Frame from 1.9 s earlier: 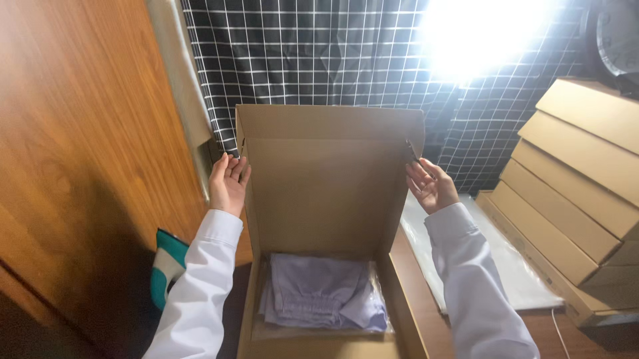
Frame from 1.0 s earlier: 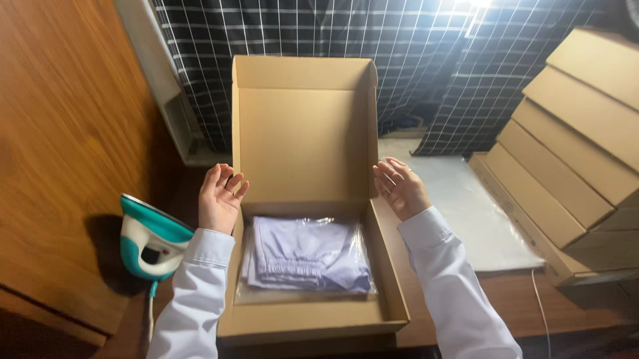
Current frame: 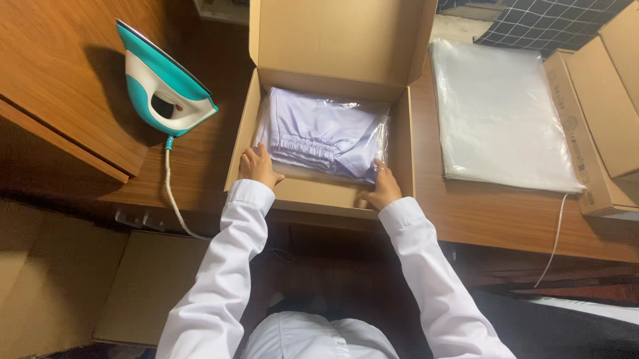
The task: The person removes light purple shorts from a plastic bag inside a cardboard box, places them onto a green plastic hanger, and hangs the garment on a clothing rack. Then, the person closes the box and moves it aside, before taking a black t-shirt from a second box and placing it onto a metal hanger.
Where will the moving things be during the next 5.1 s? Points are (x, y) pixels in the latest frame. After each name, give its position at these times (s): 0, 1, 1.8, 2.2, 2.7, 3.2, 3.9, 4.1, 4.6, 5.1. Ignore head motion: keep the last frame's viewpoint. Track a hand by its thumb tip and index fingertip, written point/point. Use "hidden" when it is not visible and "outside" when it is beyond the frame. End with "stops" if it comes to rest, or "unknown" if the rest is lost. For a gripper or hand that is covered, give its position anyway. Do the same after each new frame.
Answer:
clear plastic bag: (323, 138) (323, 133) (332, 144) (332, 144) (331, 140) (327, 152) (328, 153) (327, 156) (328, 151) (333, 152)
left hand: (283, 179)/(259, 145) (274, 145)/(269, 127) (261, 136)/(265, 141) (271, 153)/(266, 153) (280, 136)/(272, 154) (268, 132)/(268, 150) (259, 139)/(261, 146) (260, 140)/(260, 145) (258, 138)/(261, 138) (270, 137)/(266, 125)
right hand: (359, 197)/(376, 159) (358, 182)/(371, 158) (379, 160)/(377, 161) (380, 158)/(376, 169) (355, 180)/(369, 160) (368, 166)/(366, 164) (381, 191)/(383, 152) (379, 187)/(381, 151) (375, 185)/(378, 156) (381, 173)/(387, 150)

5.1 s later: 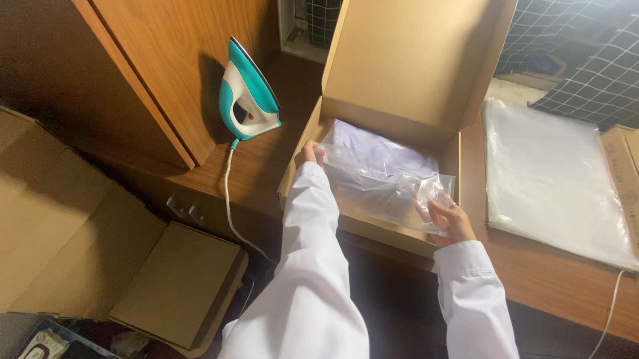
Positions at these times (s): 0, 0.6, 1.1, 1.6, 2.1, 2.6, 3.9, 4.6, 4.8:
clear plastic bag: (379, 177) (376, 175) (379, 175) (379, 167) (390, 169) (393, 169) (383, 184) (370, 186) (369, 184)
left hand: (320, 157)/(319, 145) (312, 152)/(313, 157) (316, 144)/(319, 151) (344, 124)/(335, 149) (288, 139)/(284, 138) (400, 183)/(402, 168) (330, 153)/(323, 152) (378, 192)/(385, 186) (397, 197)/(403, 196)
right hand: (427, 201)/(435, 182) (419, 192)/(424, 173) (418, 206)/(430, 176) (449, 191)/(447, 190) (473, 190)/(472, 181) (469, 204)/(460, 205) (480, 222)/(473, 218) (476, 221)/(462, 223) (459, 212)/(491, 212)

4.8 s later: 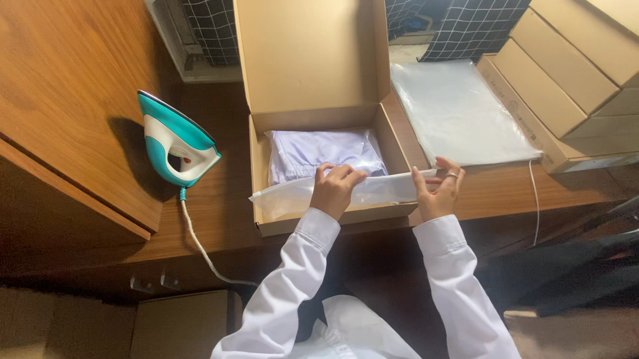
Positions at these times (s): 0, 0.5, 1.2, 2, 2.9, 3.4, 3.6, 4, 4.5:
light purple shorts: (323, 157) (323, 157) (323, 157) (323, 157) (323, 157) (331, 153) (331, 153) (337, 120) (350, 137)
clear plastic bag: (332, 177) (329, 178) (330, 174) (335, 179) (336, 165) (333, 164) (338, 161) (383, 130) (390, 141)
left hand: (360, 178)/(364, 176) (347, 184)/(341, 181) (354, 186)/(353, 177) (344, 181)/(329, 188) (296, 171)/(288, 140) (288, 164)/(287, 153) (276, 146)/(282, 144) (268, 120)/(261, 123) (281, 109)/(284, 112)
right hand: (414, 169)/(437, 159) (368, 182)/(371, 179) (368, 175)/(367, 176) (372, 183)/(371, 184) (332, 179)/(331, 164) (325, 178)/(319, 163) (334, 161)/(336, 151) (348, 137)/(362, 121) (383, 150)/(386, 145)

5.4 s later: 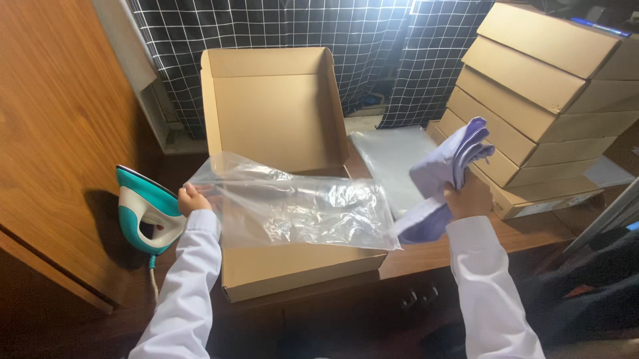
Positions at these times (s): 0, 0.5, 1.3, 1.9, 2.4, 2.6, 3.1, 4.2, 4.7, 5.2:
light purple shorts: (444, 179) (408, 203) (436, 270) outside outside hidden hidden outside outside outside
clear plastic bag: (295, 206) (307, 220) (426, 338) stops
left hand: (191, 182)/(194, 187) (243, 193)/(234, 183) (427, 241)/(403, 199) (479, 336)/(442, 285) outside outside outside outside outside outside
right hand: (445, 186)/(462, 179) (412, 186)/(433, 166) (428, 250)/(422, 230) outside/(529, 353) outside outside outside outside outside outside

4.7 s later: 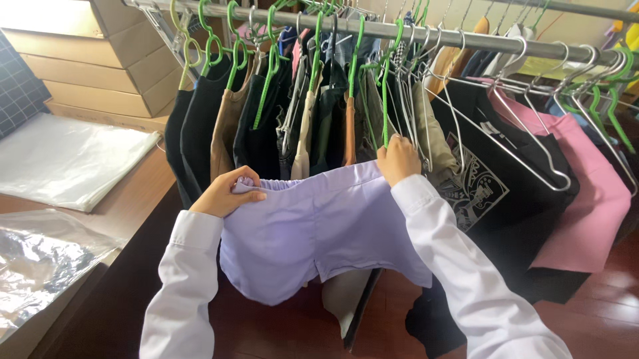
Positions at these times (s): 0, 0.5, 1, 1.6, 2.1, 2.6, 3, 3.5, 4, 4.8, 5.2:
light purple shorts: (318, 227) (320, 228) (328, 263) (351, 303) (317, 301) (287, 296) (278, 288) (302, 291) (329, 290) (359, 313) (417, 316)
green plastic hanger: (385, 88) (389, 82) (421, 102) (397, 135) (309, 162) (325, 175) (368, 181) (357, 220) (375, 222) (384, 247) (475, 263)
left hand: (265, 198)/(258, 186) (274, 187)/(263, 185) (289, 184)/(284, 186) (329, 205)/(339, 197) (294, 205)/(292, 221) (299, 220)/(293, 228) (306, 221)/(295, 237) (291, 209)/(286, 222) (270, 249)/(262, 240) (308, 248)/(304, 245) (360, 254)/(360, 238)
right hand: (384, 148)/(393, 148) (396, 137)/(401, 142) (432, 186)/(429, 191) (444, 235)/(431, 241) (356, 238)/(356, 241) (361, 193)/(338, 191) (382, 177)/(366, 200) (359, 214)/(353, 234) (366, 223)/(378, 243) (377, 256)/(401, 268) (468, 269)/(483, 292)

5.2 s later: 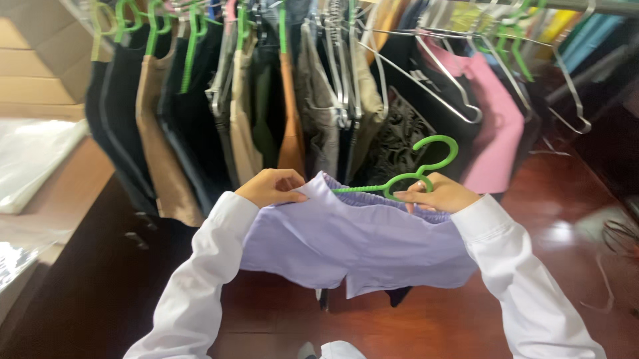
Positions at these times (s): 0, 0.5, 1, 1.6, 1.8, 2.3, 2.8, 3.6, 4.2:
light purple shorts: (351, 239) (448, 267) (425, 196) (390, 134) (393, 121) (380, 127) (369, 136) stops
green plastic hanger: (404, 192) (485, 206) (434, 120) (396, 51) (391, 32) (379, 42) stops
left hand: (305, 203)/(304, 189) (362, 172)/(360, 169) (347, 105)/(345, 105) (346, 86)/(336, 75) (343, 83)/(331, 72) (320, 71)/(315, 80) (327, 70)/(319, 67) (318, 67)/(312, 73) (324, 73)/(315, 77)
right hand: (398, 198)/(413, 216) (481, 214)/(485, 229) (430, 126)/(429, 128) (393, 50)/(391, 44) (386, 36)/(383, 32) (370, 47)/(388, 24) (347, 73)/(361, 46) (321, 69)/(328, 66) (338, 72)/(342, 61)

